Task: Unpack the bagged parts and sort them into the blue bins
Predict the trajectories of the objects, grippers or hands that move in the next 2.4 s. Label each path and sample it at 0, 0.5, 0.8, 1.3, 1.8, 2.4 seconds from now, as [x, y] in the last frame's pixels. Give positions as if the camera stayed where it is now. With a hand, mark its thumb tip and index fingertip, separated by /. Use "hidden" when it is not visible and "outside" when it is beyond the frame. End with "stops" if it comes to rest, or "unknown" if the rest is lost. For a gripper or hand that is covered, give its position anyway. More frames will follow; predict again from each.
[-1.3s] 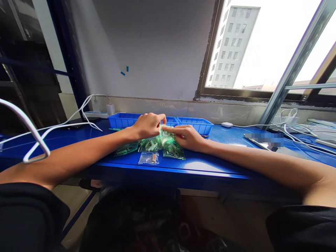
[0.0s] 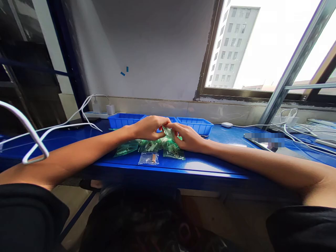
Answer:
small green bag of parts: [166, 132] [162, 111] [151, 98] [143, 108] [140, 109] hidden
left hand: [162, 133]/[168, 131] [161, 115]/[159, 114] [147, 102]/[146, 101] [144, 103]/[143, 103] [143, 104]/[140, 104] [144, 117]/[143, 117]
right hand: [174, 136]/[164, 129] [171, 135]/[167, 117] [170, 136]/[166, 120] [169, 138]/[164, 127] [168, 138]/[164, 129] [168, 139]/[163, 131]

